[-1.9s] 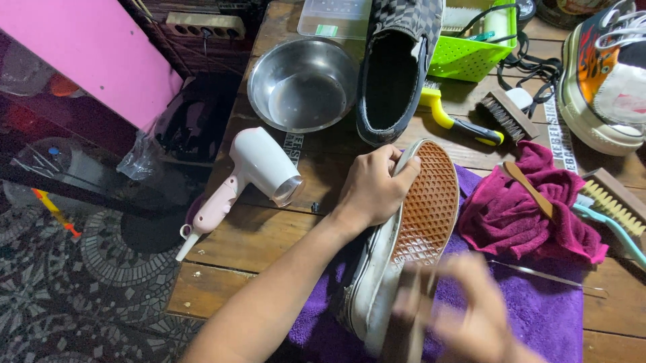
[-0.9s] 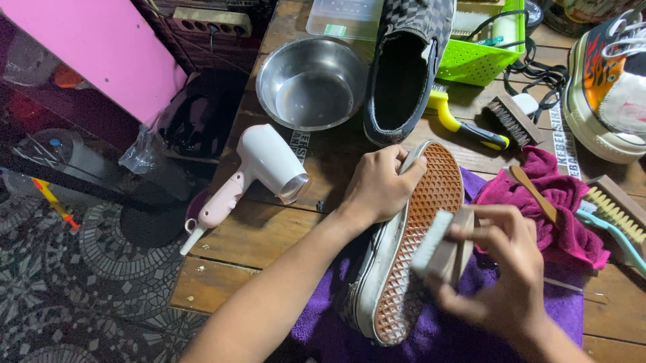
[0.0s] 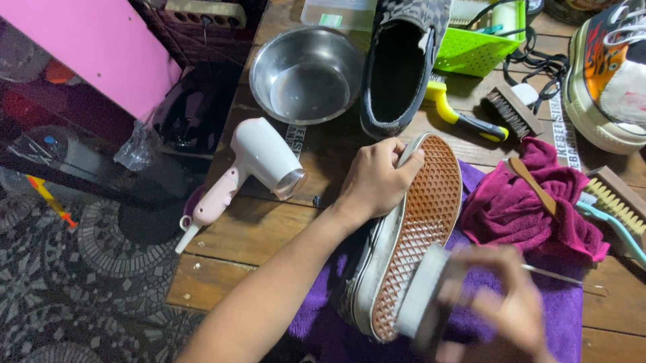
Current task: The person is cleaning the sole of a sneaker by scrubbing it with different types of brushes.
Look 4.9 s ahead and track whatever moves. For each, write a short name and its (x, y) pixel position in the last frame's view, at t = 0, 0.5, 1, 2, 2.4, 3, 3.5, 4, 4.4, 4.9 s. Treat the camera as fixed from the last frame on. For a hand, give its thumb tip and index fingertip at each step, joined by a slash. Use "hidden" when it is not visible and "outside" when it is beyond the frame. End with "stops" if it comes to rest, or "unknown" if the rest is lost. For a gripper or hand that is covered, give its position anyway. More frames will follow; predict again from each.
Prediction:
sneaker with brown waffle sole: (407, 237) (407, 236) (406, 236) (399, 234) (399, 236) (410, 222) (399, 233) (401, 235) (402, 234) (406, 233)
wooden block brush with white bristles: (431, 299) (447, 257) (429, 261) (412, 245) (420, 238) (401, 271) (411, 237) (418, 250) (395, 289) (402, 280)
right hand: (447, 295)/(464, 257) (425, 289)/(462, 255) (406, 294)/(441, 257) (397, 291)/(417, 237) (408, 278)/(428, 223) (412, 271)/(408, 251) (408, 276)/(420, 227) (408, 288)/(423, 235) (410, 287)/(395, 271) (413, 261)/(415, 242)

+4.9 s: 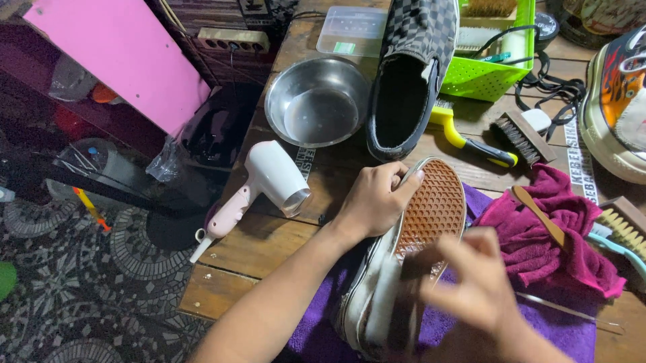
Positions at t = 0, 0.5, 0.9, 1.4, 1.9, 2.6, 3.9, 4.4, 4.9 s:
wooden block brush with white bristles: (397, 305) (407, 271) (405, 292) (404, 308) (436, 249) (433, 248) (417, 285) (420, 251) (422, 265)
right hand: (408, 287)/(412, 268) (439, 255)/(444, 239) (440, 282)/(438, 253) (431, 305)/(431, 265) (423, 282)/(438, 242) (416, 284)/(438, 240) (430, 276)/(432, 241) (408, 291)/(424, 239) (418, 311)/(420, 255)

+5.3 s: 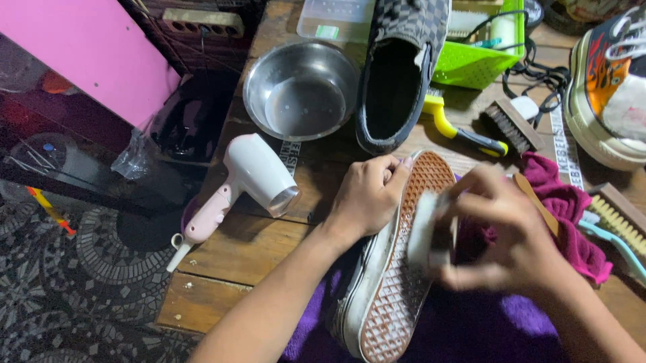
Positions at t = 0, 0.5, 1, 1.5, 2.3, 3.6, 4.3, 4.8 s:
wooden block brush with white bristles: (432, 235) (397, 303) (399, 285) (383, 327) (418, 303) (463, 213) (449, 256) (436, 257)
right hand: (431, 267)/(435, 223) (408, 292)/(422, 261) (382, 330)/(404, 272) (383, 331)/(401, 280) (440, 324)/(436, 290) (447, 253)/(441, 191) (430, 308)/(427, 240) (429, 297)/(422, 241)

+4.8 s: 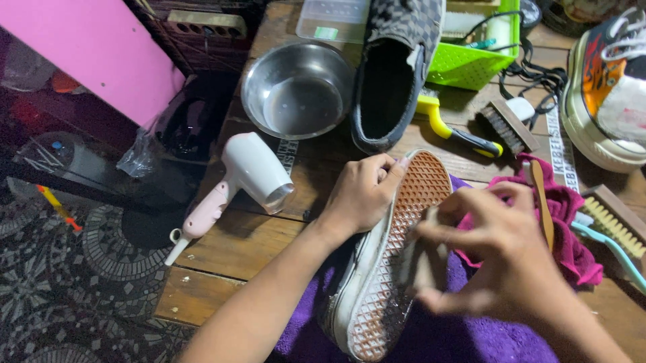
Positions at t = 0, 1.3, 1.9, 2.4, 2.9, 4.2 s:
sneaker with brown waffle sole: (388, 257) (411, 243) (401, 247) (406, 246) (415, 247) (394, 247)
wooden block brush with white bristles: (424, 254) (292, 100) (289, 100) (304, 106) (312, 109) (438, 207)
left hand: (407, 161)/(400, 183) (394, 178)/(393, 187) (394, 170)/(379, 193) (399, 175)/(383, 192) (395, 187)/(389, 194) (406, 158)/(400, 184)
right hand: (417, 294)/(410, 238) (272, 122)/(298, 100) (285, 146)/(275, 93) (306, 150)/(294, 98) (311, 152)/(302, 96) (437, 238)/(437, 187)

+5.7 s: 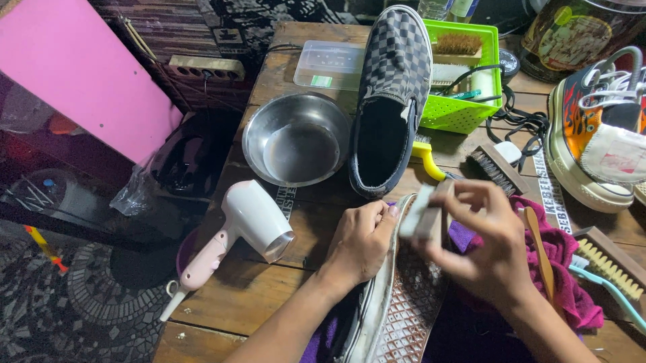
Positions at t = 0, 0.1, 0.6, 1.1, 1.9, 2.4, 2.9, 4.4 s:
wooden block brush with white bristles: (428, 214) (421, 235) (426, 215) (430, 205) (424, 230) (428, 234) (441, 223) (453, 264)
right hand: (420, 240)/(432, 200) (412, 273)/(425, 223) (417, 243)/(429, 204) (420, 227)/(437, 193) (425, 265)/(428, 222) (429, 261)/(427, 220) (435, 248)/(434, 209) (454, 308)/(448, 258)

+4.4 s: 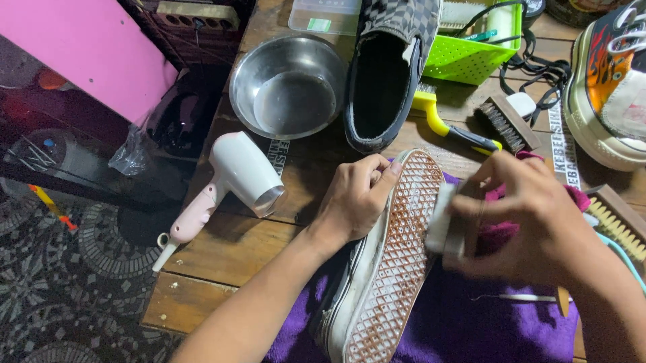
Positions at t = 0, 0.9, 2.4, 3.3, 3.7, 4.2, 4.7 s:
wooden block brush with white bristles: (451, 223) (431, 200) (418, 196) (408, 235) (407, 245) (398, 304) (394, 298)
left hand: (399, 164)/(396, 188) (394, 163)/(390, 190) (393, 162)/(378, 192) (395, 165)/(383, 193) (395, 164)/(384, 190) stops
right hand: (448, 266)/(446, 217) (413, 233)/(431, 186) (407, 227)/(412, 189) (411, 268)/(414, 214) (397, 282)/(402, 230) (367, 289)/(405, 257) (403, 328)/(385, 283)

